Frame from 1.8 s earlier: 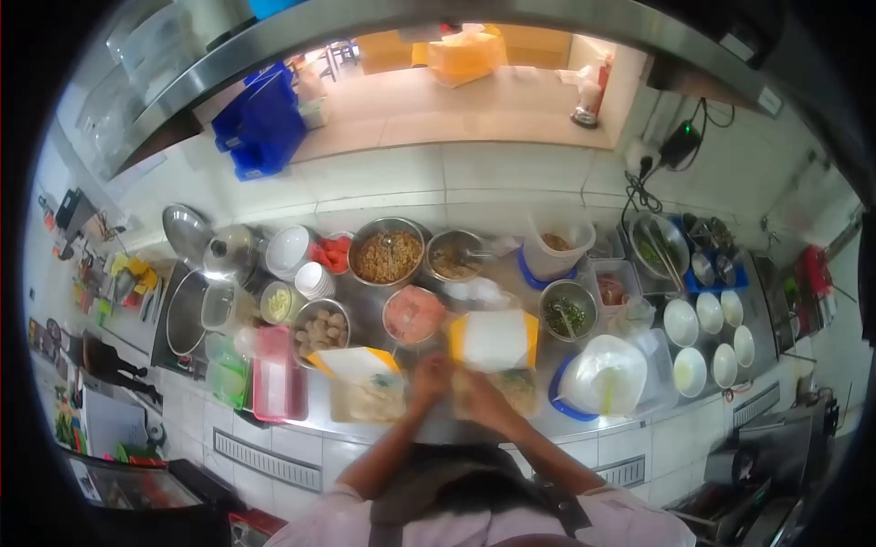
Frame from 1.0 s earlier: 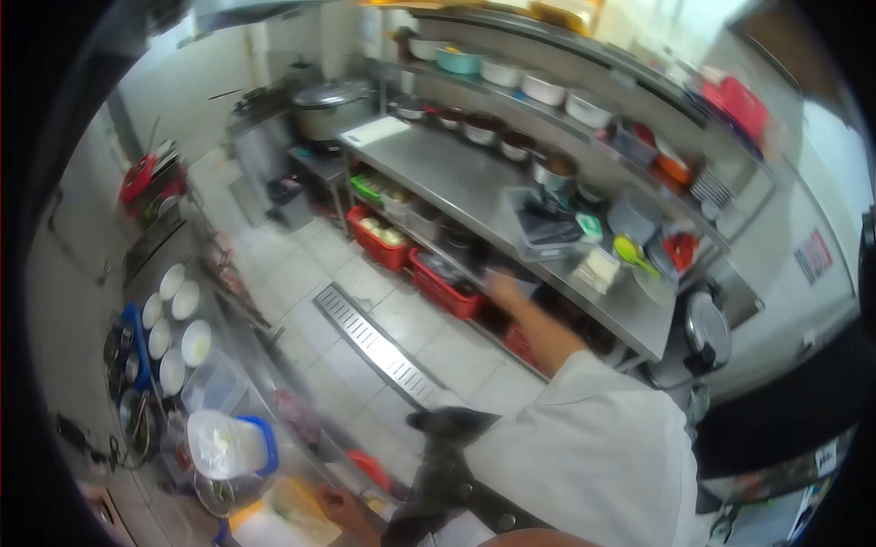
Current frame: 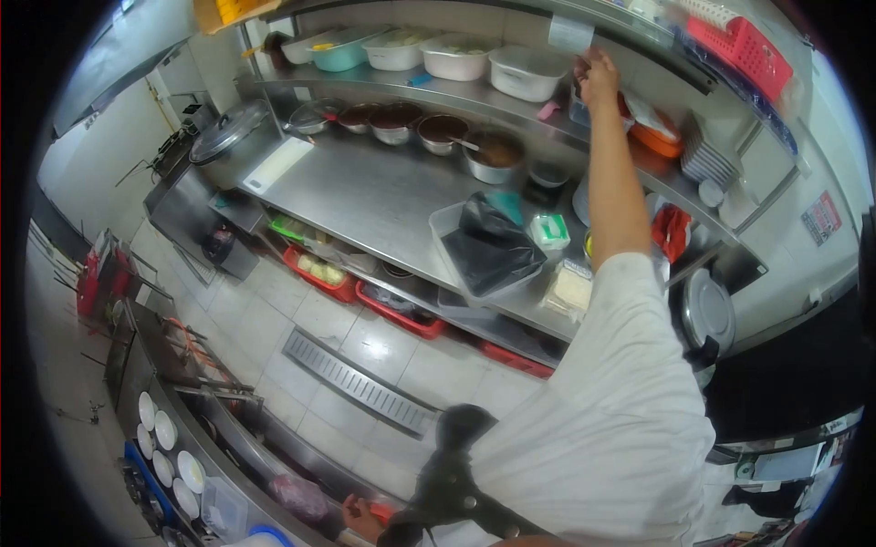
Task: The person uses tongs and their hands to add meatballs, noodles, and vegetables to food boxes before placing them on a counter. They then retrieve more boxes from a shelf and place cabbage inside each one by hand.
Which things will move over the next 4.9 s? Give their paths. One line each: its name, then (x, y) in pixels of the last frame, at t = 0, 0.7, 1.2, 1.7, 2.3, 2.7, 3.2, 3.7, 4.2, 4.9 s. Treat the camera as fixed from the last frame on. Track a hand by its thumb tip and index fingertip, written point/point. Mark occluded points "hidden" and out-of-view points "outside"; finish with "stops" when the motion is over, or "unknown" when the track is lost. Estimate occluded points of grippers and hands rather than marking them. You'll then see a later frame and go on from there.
left hand: (357, 498)/(348, 494) outside outside outside outside stops
right hand: (583, 51)/(585, 50) outside outside outside unknown

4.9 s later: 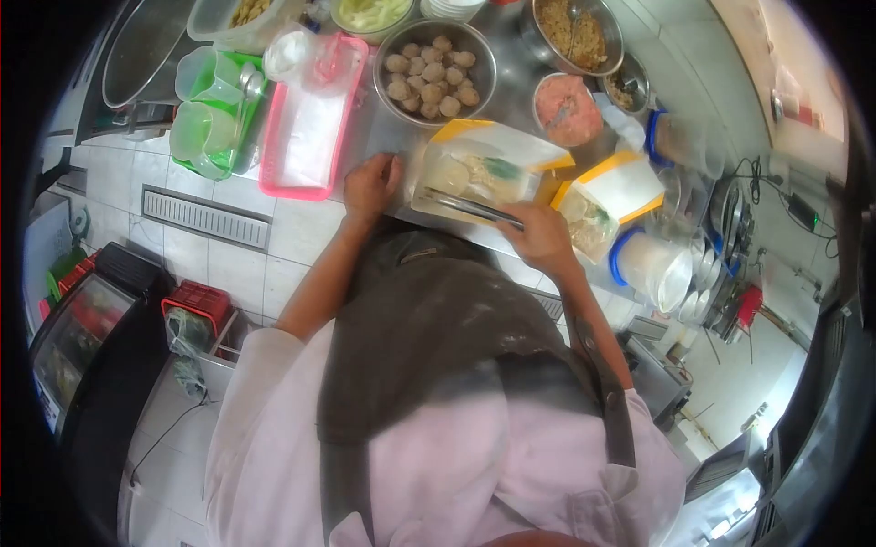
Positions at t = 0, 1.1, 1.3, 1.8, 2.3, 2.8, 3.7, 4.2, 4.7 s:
metal tongs: (475, 209) (610, 219) (527, 74) outside outside (484, 205) (478, 58) (475, 175) (404, 1)
left hand: (398, 161)/(392, 163) (395, 155)/(388, 160) (394, 157)/(387, 161) (395, 162)/(388, 169) (396, 163)/(391, 164) (392, 153)/(390, 150) (391, 145)/(389, 137) stops
right hand: (504, 224)/(503, 212) (624, 254)/(629, 236) (563, 109)/(566, 89) outside (499, 5)/outside (522, 222)/(521, 203) (527, 71)/(511, 61) (531, 188)/(525, 167) outside

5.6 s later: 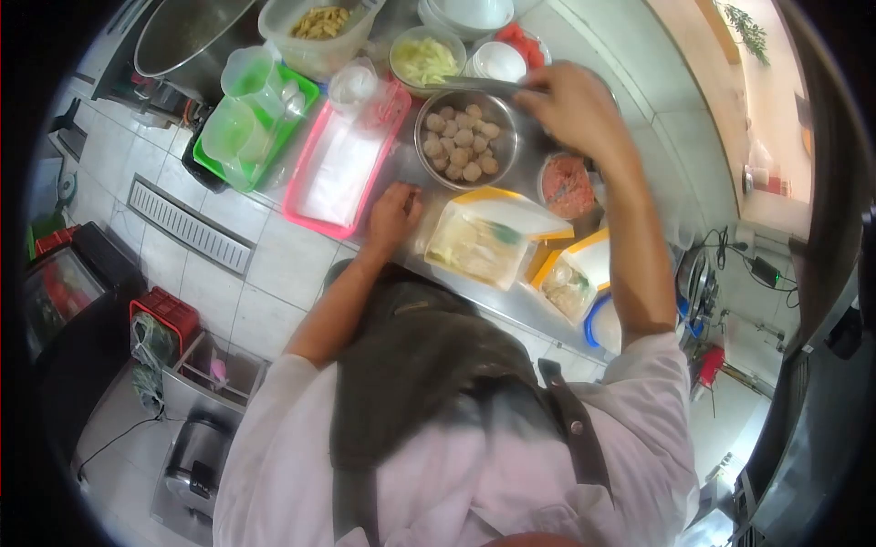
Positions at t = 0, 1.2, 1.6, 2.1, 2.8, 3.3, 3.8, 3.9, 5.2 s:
metal tongs: (486, 86) (614, 290) (593, 311) (578, 171) (493, 66) (590, 307) (598, 302) (608, 282) hidden
left hand: (417, 198)/(416, 190) (416, 195)/(414, 191) (420, 195)/(417, 189) (418, 196)/(414, 191) (419, 200)/(417, 192) (418, 194)/(418, 187) (390, 288)/(387, 280) (381, 302)/(377, 290) (363, 233)/(365, 225)
right hand: (530, 103)/(534, 98) (629, 317)/(631, 308) (602, 331)/(603, 323) (606, 204)/(608, 186) (530, 81)/(528, 75) (596, 335)/(597, 326) (593, 332)/(594, 317) (599, 318)/(598, 300) (414, 264)/(417, 258)

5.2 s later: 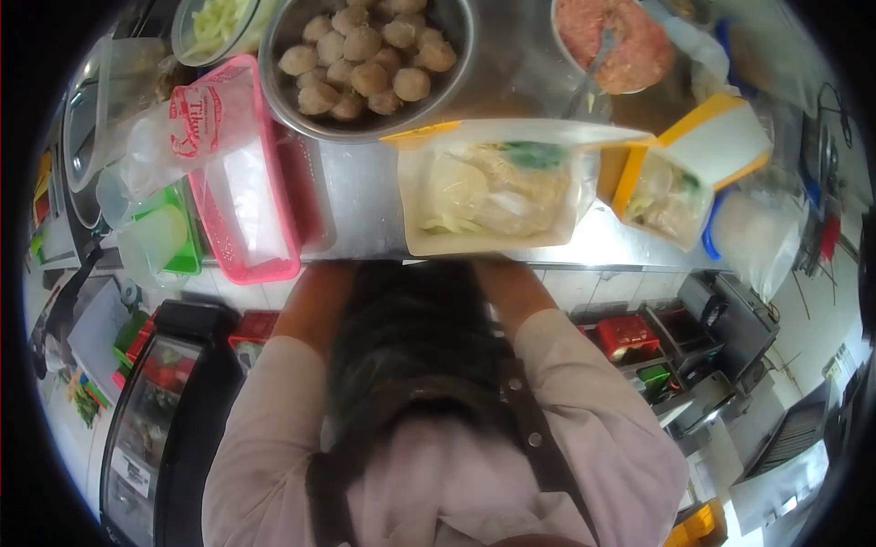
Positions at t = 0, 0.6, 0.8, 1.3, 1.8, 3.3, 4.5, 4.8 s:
small bag of red sauce: hidden hidden (392, 284) (434, 214) (448, 216) stops
small bag of red sauce: hidden hidden (459, 280) (479, 208) (605, 246) (634, 207) stops
left hand: (371, 200)/(368, 191) (389, 237)/(386, 228) (399, 302)/(398, 288) (424, 234)/(410, 223) (577, 349)/(601, 325) (460, 206)/(458, 188) (504, 315)/(510, 308) (419, 275)/(429, 269)
right hand: (459, 198)/(461, 189) (450, 220)/(449, 214) (449, 285)/(446, 280) (471, 241)/(477, 223) (640, 259)/(630, 244) (598, 328)/(595, 315) (512, 279)/(504, 266) (570, 266)/(557, 262)

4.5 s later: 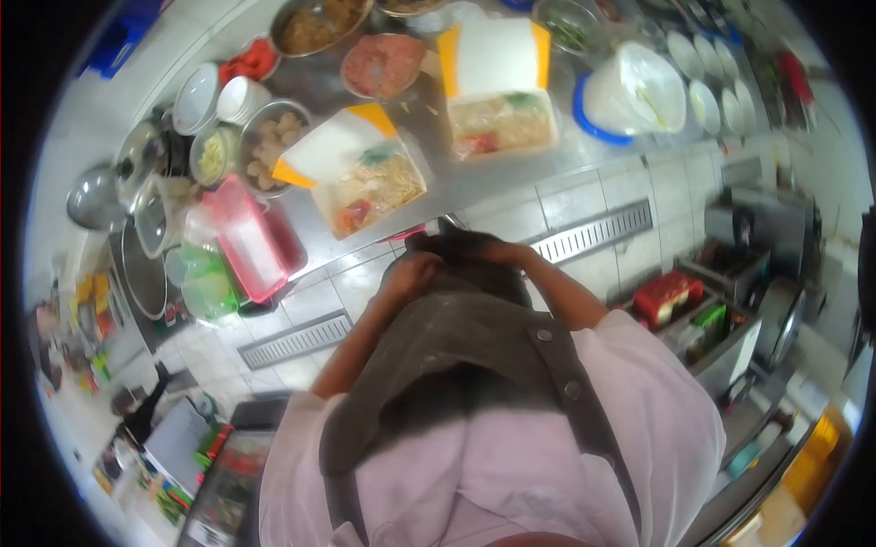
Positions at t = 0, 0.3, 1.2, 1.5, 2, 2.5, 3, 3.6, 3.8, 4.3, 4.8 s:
yellow and white takeaway box of noodles: (359, 174) (359, 174) (349, 157) outside hidden hidden hidden hidden hidden hidden hidden
small bag of red sauce: (355, 215) (355, 215) (359, 213) outside outside hidden hidden hidden hidden hidden hidden
left hand: (431, 271)/(436, 265) (360, 262)/(366, 256) (327, 205)/(334, 177) (246, 7)/outside unknown
right hand: (467, 260)/(460, 254) (452, 210)/(449, 215) (435, 139)/(443, 141) outside unknown

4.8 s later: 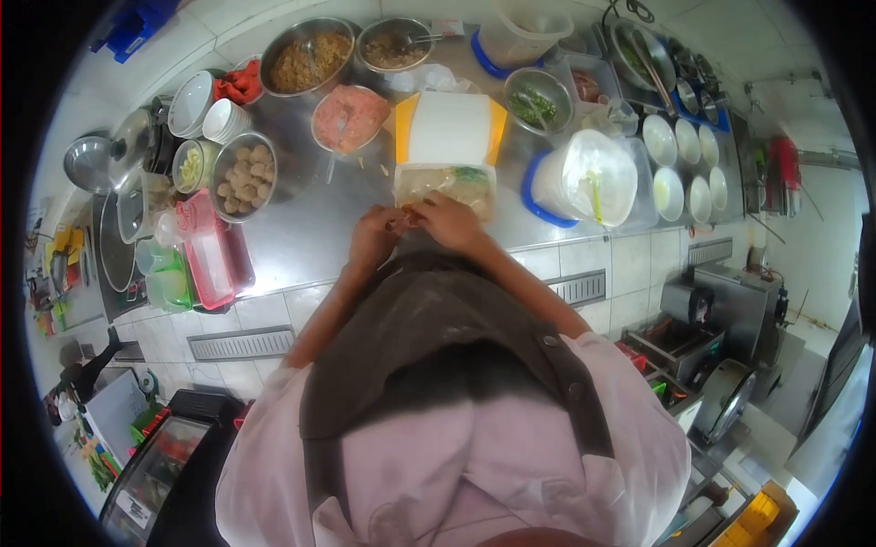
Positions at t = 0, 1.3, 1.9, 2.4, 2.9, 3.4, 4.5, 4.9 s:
yellow and white takeaway box of noodles: (448, 161) (437, 168) outside outside outside stops
small bag of red sauce: (408, 217) (418, 227) outside outside outside stops
left hand: (404, 220)/(400, 212) (404, 189)/(407, 174) outside outside outside outside outside outside
right hand: (423, 221)/(423, 210) (492, 193)/(488, 178) outside outside outside outside unknown

